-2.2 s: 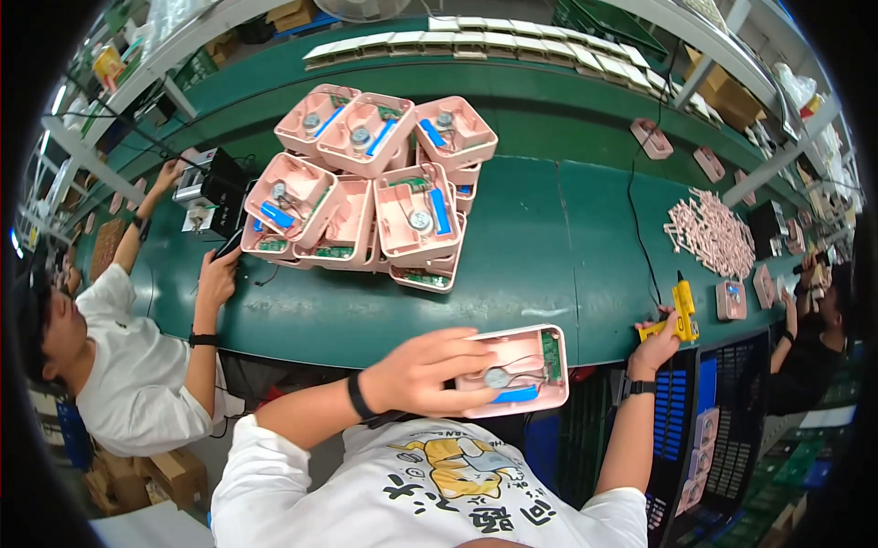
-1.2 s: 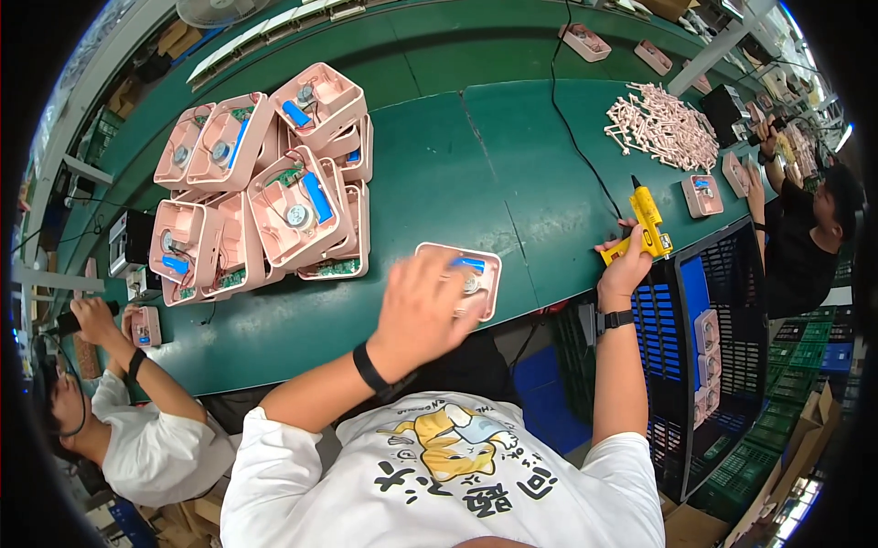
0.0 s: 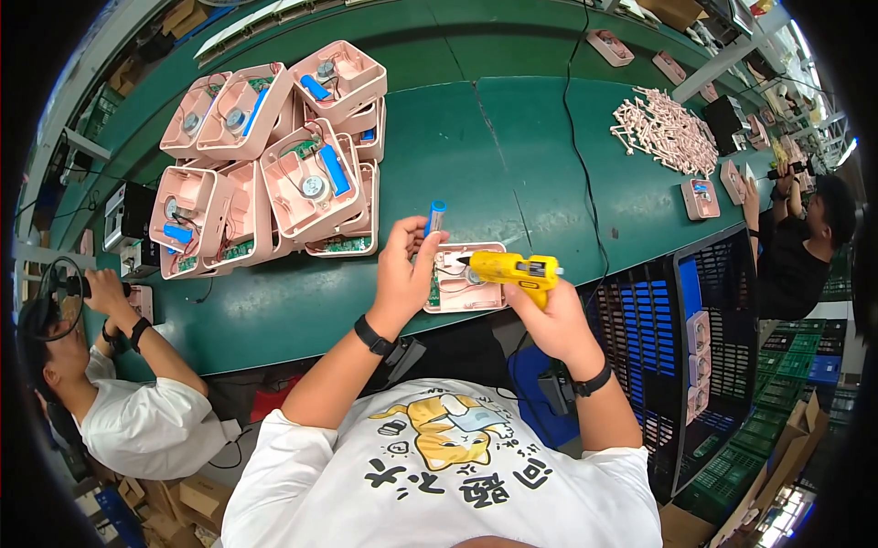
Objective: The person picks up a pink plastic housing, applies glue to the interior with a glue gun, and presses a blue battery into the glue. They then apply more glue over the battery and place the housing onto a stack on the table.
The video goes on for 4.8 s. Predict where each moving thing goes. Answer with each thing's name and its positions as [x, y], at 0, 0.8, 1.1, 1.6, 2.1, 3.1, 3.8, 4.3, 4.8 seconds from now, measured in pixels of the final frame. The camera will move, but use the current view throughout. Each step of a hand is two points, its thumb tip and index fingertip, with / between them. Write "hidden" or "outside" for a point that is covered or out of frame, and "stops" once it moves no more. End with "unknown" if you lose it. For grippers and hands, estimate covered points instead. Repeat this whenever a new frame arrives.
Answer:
yellow glue gun: [519, 270] [540, 273] [536, 269] [546, 268] [539, 263] [503, 285] [595, 236] [629, 213] [620, 211]
pink plastic housing: [464, 278] [467, 285] [468, 285] [468, 285] [466, 283] [452, 290] [461, 291] [559, 45] [559, 45]
blue battery: [436, 219] [474, 255] [468, 253] [470, 259] [467, 260] [465, 269] [459, 271] [495, 71] hidden
pink plastic housing: hidden hidden hidden hidden hidden hidden [386, 62] [386, 62] [414, 50]
left hand: [437, 236]/[433, 226] [456, 264]/[460, 246] [457, 268]/[454, 253] [455, 272]/[451, 258] [451, 267]/[447, 253] [432, 285]/[449, 249] [432, 290]/[439, 256] [476, 111]/[462, 83] [432, 67]/[422, 61]
right hand: [512, 288]/[506, 278] [534, 290]/[534, 284] [529, 287]/[528, 280] [539, 285]/[536, 286] [532, 279]/[532, 274] [499, 302]/[497, 291] [584, 245]/[572, 244] [627, 218]/[611, 217] [612, 216]/[602, 214]

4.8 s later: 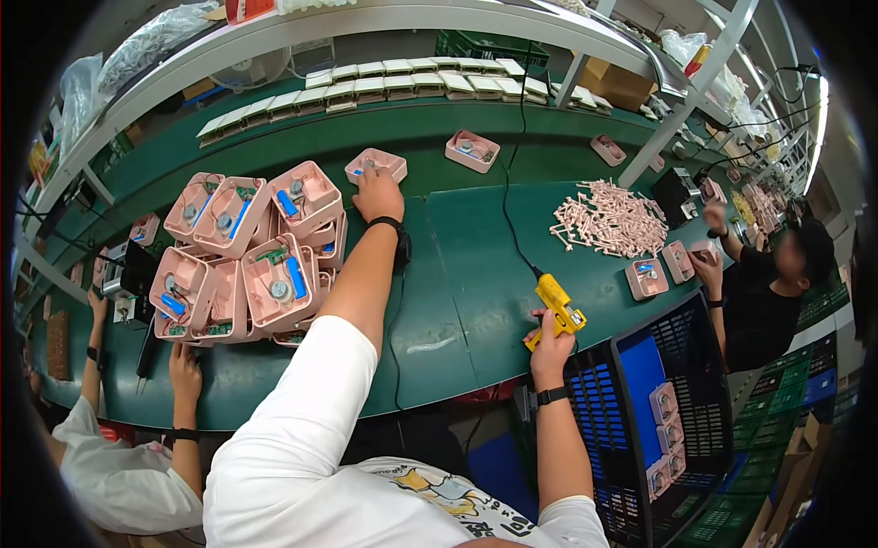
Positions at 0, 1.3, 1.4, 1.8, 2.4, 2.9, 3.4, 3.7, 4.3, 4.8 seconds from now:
yellow glue gun: [558, 304] [574, 308] [574, 309] [495, 358] [425, 356] [469, 360] [469, 365] [478, 364] [470, 359] [469, 367]
pink plastic housing: [376, 167] [404, 372] stops
blue battery: hidden [381, 351] [383, 352] [360, 339] [351, 339] [363, 347] [375, 350] [376, 351] [385, 352] [375, 353]
left hand: [393, 182]/[385, 176] [380, 367]/[379, 359] [384, 369]/[380, 359] [390, 358]/[381, 347] [379, 355]/[368, 338] [384, 352]/[385, 339] [393, 359]/[388, 349] [394, 359]/[387, 351] [392, 352]/[395, 340] [389, 352]/[396, 342]
right hand: [550, 310]/[542, 309] [569, 313]/[555, 314] [567, 314]/[553, 314] [490, 369]/[481, 363] [421, 372]/[422, 366] [458, 374]/[458, 378] [462, 379]/[462, 377] [468, 379]/[467, 379] [460, 373]/[463, 373] [460, 383]/[462, 376]

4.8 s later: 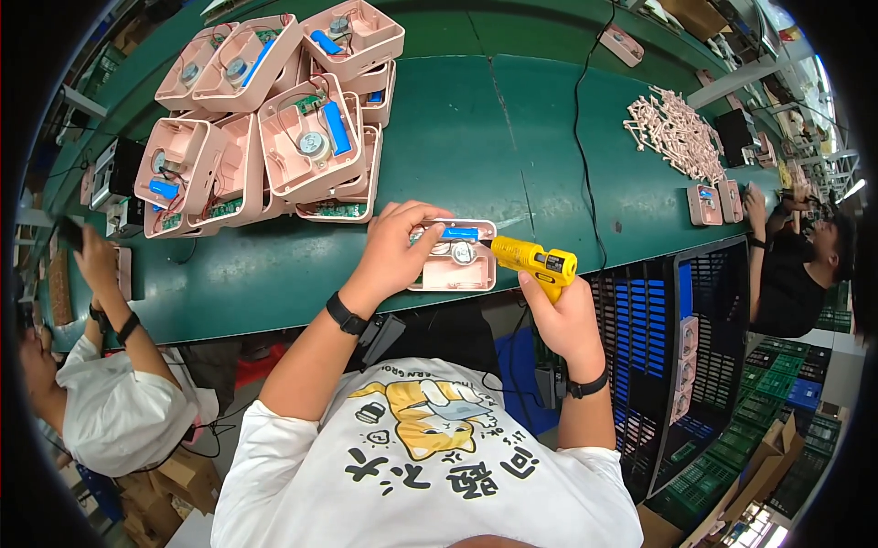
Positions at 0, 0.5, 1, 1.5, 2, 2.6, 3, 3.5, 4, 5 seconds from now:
yellow glue gun: [534, 259] [492, 251] [488, 243] [617, 219] [621, 211] [623, 208] [626, 209] [625, 207] [621, 208] [614, 207]
pink plastic housing: [453, 256] [453, 258] [451, 257] [492, 240] [575, 6] stops
blue battery: [458, 233] [458, 233] [458, 233] [484, 218] [445, 4] [445, 4] [445, 4] hidden hidden hidden
pink plastic housing: [178, 164] [178, 164] [178, 164] [178, 164] [178, 164] [172, 169] [451, 250] [434, 279] stops
blue battery: [165, 189] [165, 189] [165, 189] [165, 189] [165, 189] [294, 208] [413, 232] [432, 259] stops
left hand: [437, 231]/[445, 218] [419, 245]/[447, 216] [418, 245]/[441, 211] [444, 221]/[454, 198] [485, 172]/[487, 140] [213, 178]/[197, 173] [413, 307]/[408, 309] [395, 291]/[393, 277] [423, 258]/[411, 255] [489, 84]/[482, 63]
right hand: [523, 277]/[523, 267] [487, 270]/[486, 262] [485, 261]/[485, 249] [606, 230]/[592, 223] [614, 217]/[600, 214] [617, 216]/[603, 212] [622, 215]/[607, 211] [621, 215]/[605, 211] [618, 215]/[603, 211] [610, 214]/[598, 210]

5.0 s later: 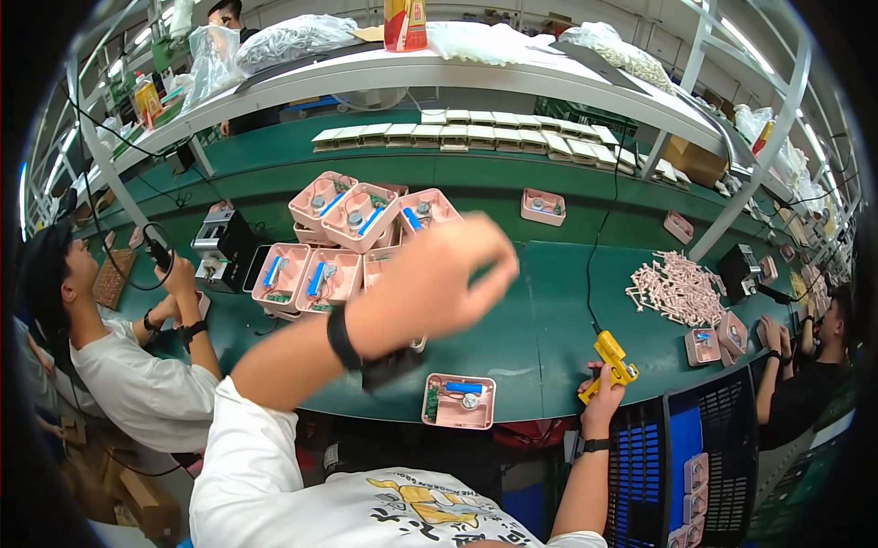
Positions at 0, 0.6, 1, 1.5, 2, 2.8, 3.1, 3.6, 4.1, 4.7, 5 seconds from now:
yellow glue gun: [613, 359] [611, 357] [614, 356] [616, 353] [519, 348] [499, 357] [511, 357] [579, 345] [560, 396] [486, 399] [510, 407]
blue battery: [464, 388] [464, 388] [464, 388] [464, 388] [464, 388] [464, 388] [464, 388] [464, 388] [472, 380] [443, 369] [458, 375]
translucent glue stick: hidden [440, 51] [412, 19] [382, 421] [461, 426] [400, 433] [423, 427] [673, 399] [634, 423] [597, 425] [600, 419]
left hand: [502, 270]/[500, 258] [437, 59]/[437, 47] [404, 16]/[408, 3] [389, 406]/[388, 406] [451, 434]/[439, 436] [435, 399]/[426, 429] [455, 397]/[449, 424] [453, 387]/[450, 381] [460, 388]/[457, 382] [443, 385]/[436, 371] [446, 379]/[449, 366]
right hand: [609, 365]/[600, 363] [607, 362]/[597, 362] [609, 362]/[599, 360] [605, 360]/[602, 353] [500, 376]/[518, 357] [490, 386]/[509, 362] [500, 382]/[521, 359] [566, 356]/[562, 352] [549, 406]/[542, 400] [481, 414]/[483, 402] [502, 421]/[504, 415]

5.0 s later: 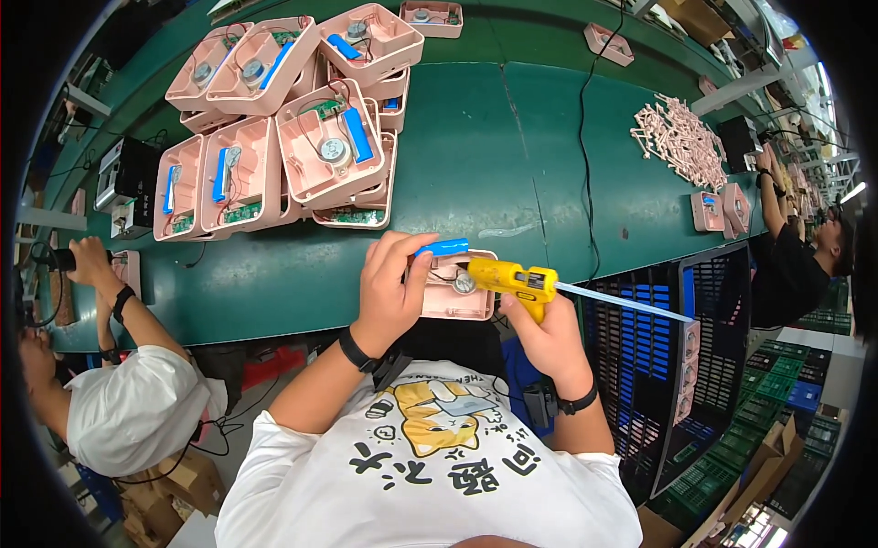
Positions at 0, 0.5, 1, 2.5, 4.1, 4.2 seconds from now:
yellow glue gun: [513, 281] [535, 286] [533, 289] [503, 284] [534, 301] [533, 301]
blue battery: [442, 248] [457, 256] [463, 262] [454, 264] stops
translucent glue stick: [624, 301] [638, 326] [636, 319] [619, 369] [638, 351] [636, 350]
left hand: [427, 256]/[428, 238] [445, 264]/[448, 246] [455, 267]/[449, 256] [572, 359]/[601, 342] [434, 319]/[433, 278] [435, 318]/[433, 278]
right hand: [506, 302]/[505, 291] [525, 301]/[525, 290] [527, 307]/[526, 291] [515, 309]/[525, 290] [528, 313]/[528, 306] [527, 314]/[526, 307]

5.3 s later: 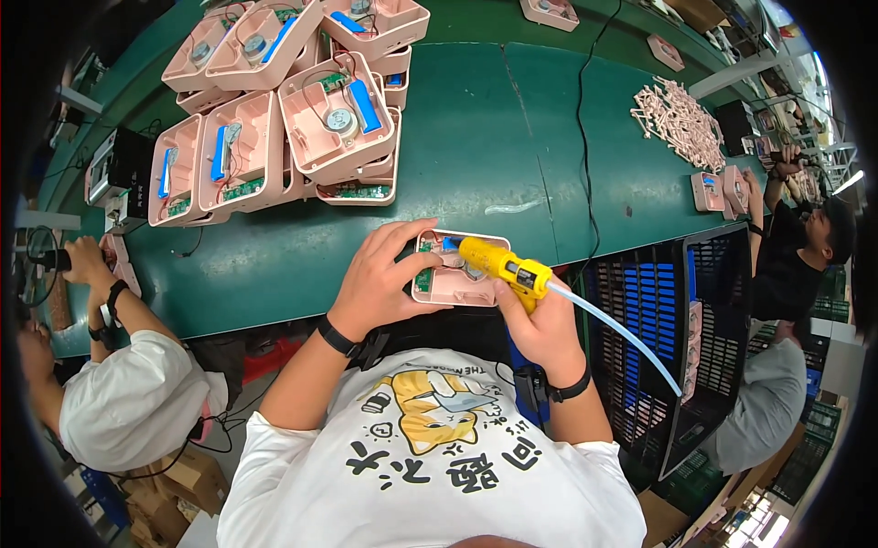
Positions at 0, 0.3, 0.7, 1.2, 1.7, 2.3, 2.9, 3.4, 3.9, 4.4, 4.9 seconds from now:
yellow glue gun: [505, 267] [609, 235] [645, 199] [635, 202] [632, 193] [655, 191] [602, 240] [617, 248] [535, 264] [475, 258] [529, 253]
pink plastic housing: [460, 269] [502, 266] [511, 58] [546, 4] stops
blue battery: [454, 244] [498, 243] [490, 50] outside outside outside outside outside outside outside hidden
pink plastic housing: [549, 11] [549, 11] [549, 11] [549, 11] [628, 26] [407, 259] [443, 273] [444, 270] [448, 264] stops
blue battery: hidden hidden hidden hidden hidden [423, 247] [448, 247] [443, 247] [422, 224] [412, 231] [436, 234]
translucent glue stick: [624, 332] [668, 311] [670, 280] [655, 287] [652, 278] [662, 279] [644, 315] [648, 325] [635, 296] [606, 305] [643, 288]
left hand: [442, 298]/[436, 262] [471, 290]/[473, 249] [499, 104]/[479, 72] [538, 38]/[548, 15] [561, 40]/[563, 26] [430, 296]/[418, 288] [428, 244]/[422, 232] [428, 259]/[417, 249] [422, 245]/[412, 231] [407, 246]/[398, 231] [427, 244]/[422, 224]
right hand: [501, 286]/[508, 271] [595, 241]/[587, 231] [641, 204]/[627, 197] [632, 206]/[625, 198] [627, 197]/[618, 191] [652, 196]/[636, 185] [602, 255]/[593, 236] [611, 263]/[600, 241] [537, 277]/[527, 264] [469, 278]/[473, 261] [517, 268]/[519, 262]

